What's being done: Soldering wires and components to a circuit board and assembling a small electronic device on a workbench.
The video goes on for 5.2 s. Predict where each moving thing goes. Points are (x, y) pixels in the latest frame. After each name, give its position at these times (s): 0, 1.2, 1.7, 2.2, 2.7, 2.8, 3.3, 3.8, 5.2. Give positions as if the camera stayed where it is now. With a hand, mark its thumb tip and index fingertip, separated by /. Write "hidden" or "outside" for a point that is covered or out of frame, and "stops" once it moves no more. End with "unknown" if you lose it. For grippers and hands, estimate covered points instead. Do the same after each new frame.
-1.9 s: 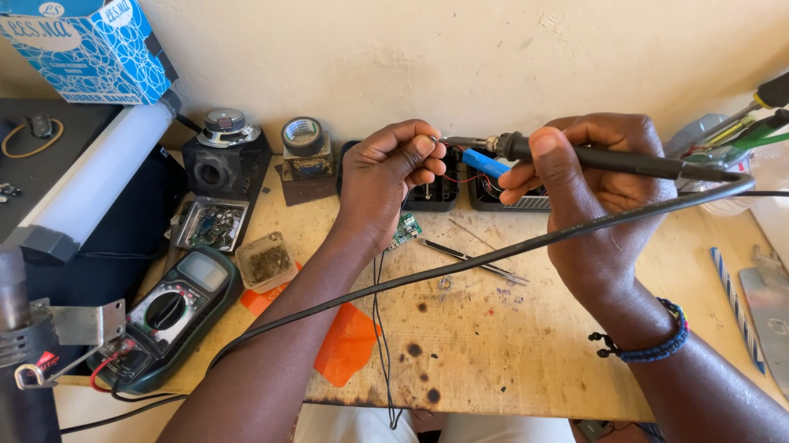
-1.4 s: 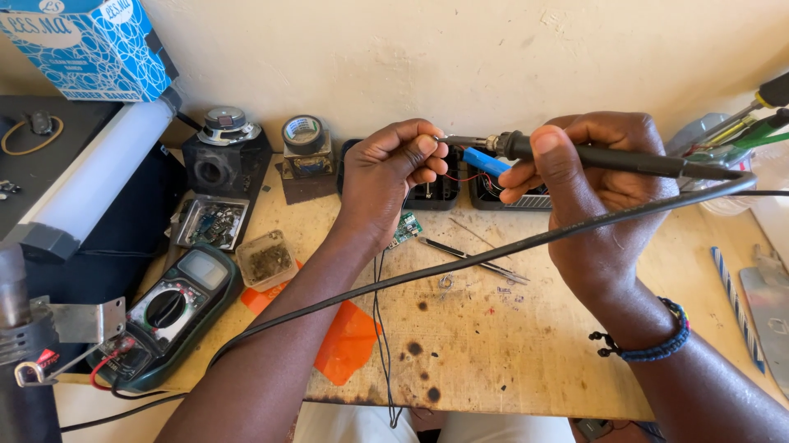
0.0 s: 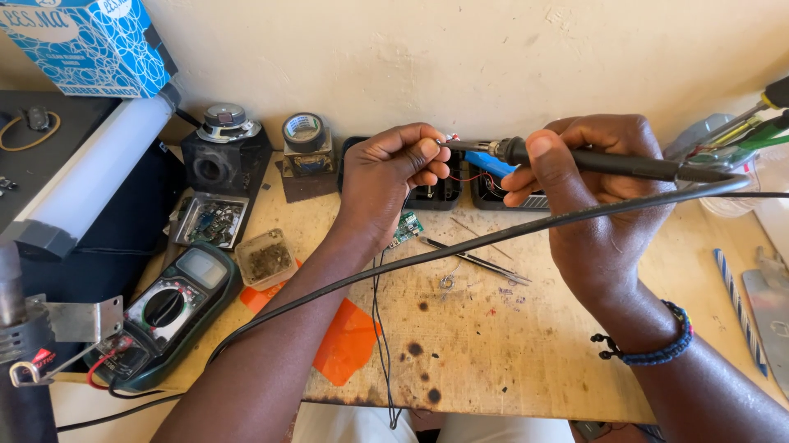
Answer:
black soldering iron: (577, 159) (592, 164) (590, 164) (587, 164) (581, 166) (579, 166) (559, 155) (157, 194) (200, 201)
tiny metal connector: (441, 144) (443, 137) (448, 145) (450, 148) (448, 151) (450, 153) (459, 156) (470, 159) (477, 163)
left hand: (436, 145)/(441, 138) (433, 141)/(443, 135) (440, 149)/(448, 142) (441, 150)/(448, 146) (441, 151)/(448, 150) (442, 152)/(451, 154) (454, 161)/(458, 153) (462, 164)/(472, 169) (467, 165)/(475, 168)
right hand: (541, 135)/(559, 146) (566, 137)/(574, 144) (560, 140)/(568, 147) (554, 141)/(563, 147) (548, 141)/(556, 150) (546, 143)/(555, 152) (533, 138)/(545, 138) (165, 208)/(153, 194) (476, 178)/(476, 150)

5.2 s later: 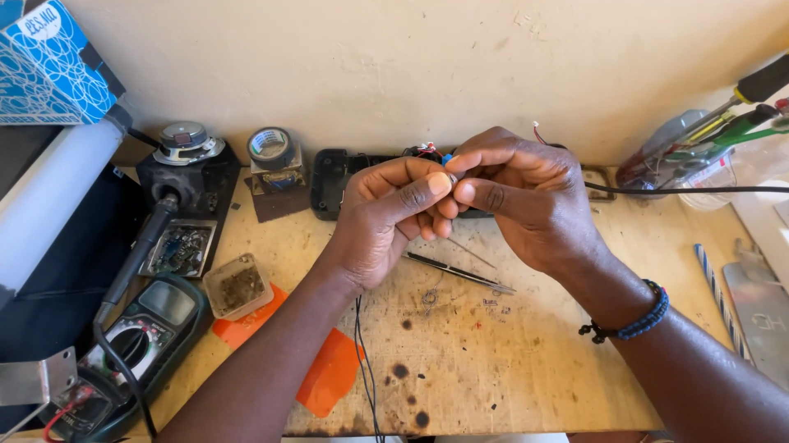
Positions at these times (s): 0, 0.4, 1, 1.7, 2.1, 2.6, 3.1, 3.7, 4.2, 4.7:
left hand: (442, 181)/(451, 183) (441, 185)/(446, 202) (443, 193)/(440, 214) (445, 189)/(446, 194) (448, 192)/(449, 196) (449, 190)/(450, 198) (442, 188)/(444, 201) (444, 190)/(444, 204) stops
right hand: (452, 196)/(451, 166) (461, 197)/(453, 177) (461, 203)/(456, 184) (465, 184)/(456, 179) (469, 182)/(456, 181) (471, 179)/(461, 184) (466, 188)/(454, 183) (467, 190)/(455, 183) (460, 200)/(452, 187) (463, 203)/(458, 185)

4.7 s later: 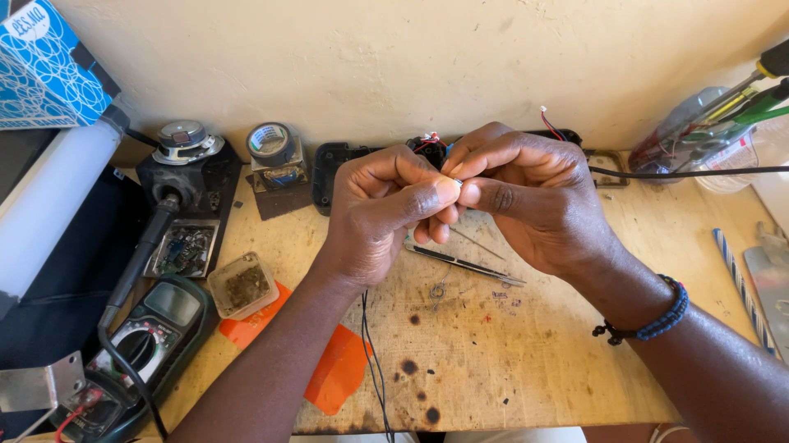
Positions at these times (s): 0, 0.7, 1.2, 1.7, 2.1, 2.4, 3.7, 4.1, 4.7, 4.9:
black soldering iron: (145, 247) (145, 247) (145, 247) (145, 247) (145, 247) (145, 247) (179, 15) (329, 108) (302, 134) (301, 149)
black and silver tweezers: (469, 265) (488, 259) hidden hidden hidden hidden hidden hidden hidden (526, 259)
left hand: (445, 187)/(441, 200) (413, 290)/(419, 297) (380, 275)/(399, 298) (412, 283)/(389, 302) (398, 280)/(402, 295) (401, 276)/(405, 292) (225, 125)/(211, 118) (241, 182)/(244, 186) (249, 208)/(248, 204) (254, 204)/(252, 204)
right hand: (465, 195)/(460, 176) (505, 260)/(504, 254) (472, 258)/(460, 259) (446, 266)/(437, 268) (447, 274)/(444, 275) (441, 290)/(427, 298) (78, 82)/(98, 61) (309, 86)/(305, 109) (272, 169)/(280, 160) (271, 180)/(278, 167)

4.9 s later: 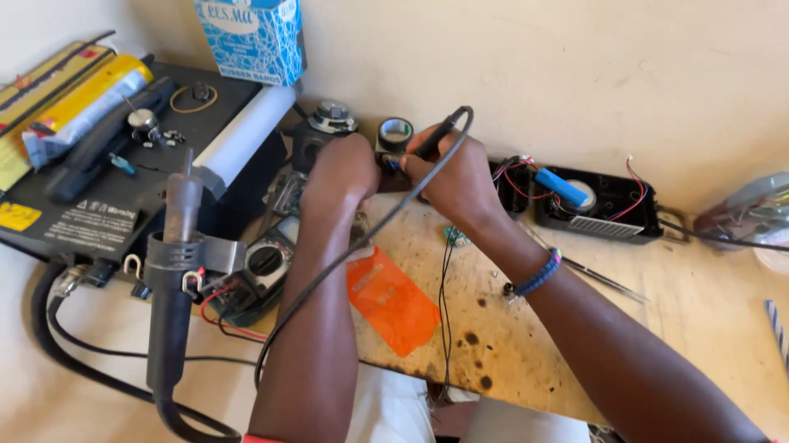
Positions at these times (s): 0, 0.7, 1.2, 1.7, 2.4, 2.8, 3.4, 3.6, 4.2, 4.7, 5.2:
black soldering iron: (428, 144) (685, 207) (650, 224) (639, 229) (643, 224) (626, 224) (634, 228) (632, 226) (624, 228) (613, 228) (608, 228)
left hand: (367, 180)/(362, 180) (517, 276)/(513, 269) (515, 289)/(513, 297) (496, 277)/(500, 286) (513, 275)/(502, 273) (489, 259)/(485, 264) (487, 259)/(502, 275) (499, 290)/(503, 276) (504, 265)/(501, 264) (488, 259)/(492, 268) (489, 272)/(494, 280)
right hand: (403, 160)/(407, 153) (648, 208)/(653, 208) (612, 220)/(613, 220) (598, 227)/(600, 233) (598, 223)/(597, 218) (590, 225)/(590, 222) (603, 221)/(608, 229) (604, 221)/(609, 227) (597, 224)/(603, 228) (584, 224)/(594, 228) (576, 226)/(591, 233)

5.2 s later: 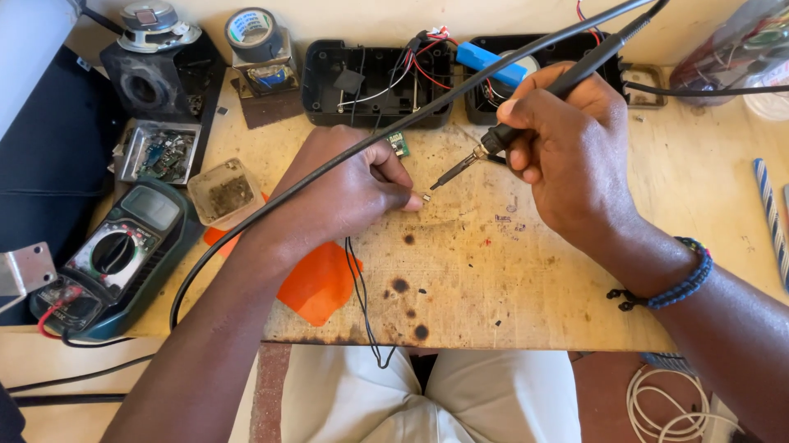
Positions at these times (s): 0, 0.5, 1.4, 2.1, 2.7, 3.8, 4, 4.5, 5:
black soldering iron: (540, 101) (534, 105) (532, 107) (532, 108) (534, 106) outside (256, 39) (274, 36) outside
left hand: (405, 195)/(412, 204) (405, 194)/(410, 202) (407, 197)/(414, 205) (410, 197)/(414, 203) (407, 194)/(412, 202) (149, 63)/(158, 67) (191, 75)/(200, 81) (204, 73)/(194, 82) (219, 72)/(202, 82)
right hand: (506, 108)/(525, 114) (500, 113)/(519, 119) (499, 115)/(518, 123) (500, 112)/(521, 120) (501, 111)/(522, 118) outside (238, 72)/(235, 62) (260, 70)/(249, 53) (326, 38)/(325, 33)

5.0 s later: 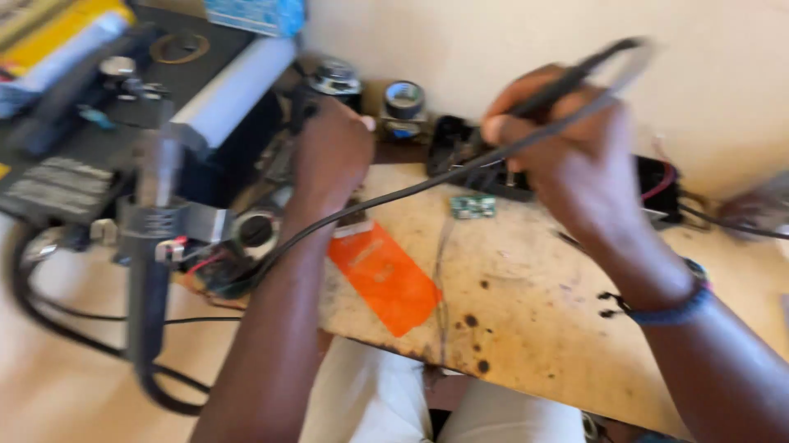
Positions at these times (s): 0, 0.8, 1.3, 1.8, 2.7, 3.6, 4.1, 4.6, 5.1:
black soldering iron: (533, 106) (651, 196) (637, 208) (635, 212) stops
left hand: (369, 121)/(353, 124) (527, 229)/(517, 228) (502, 251)/(491, 262) (508, 256)/(492, 264) (508, 262)/(496, 264) stops
right hand: (497, 129)/(498, 125) (664, 188)/(651, 185) (621, 214)/(618, 207) (615, 220)/(614, 212) (611, 223)/(608, 215) stops

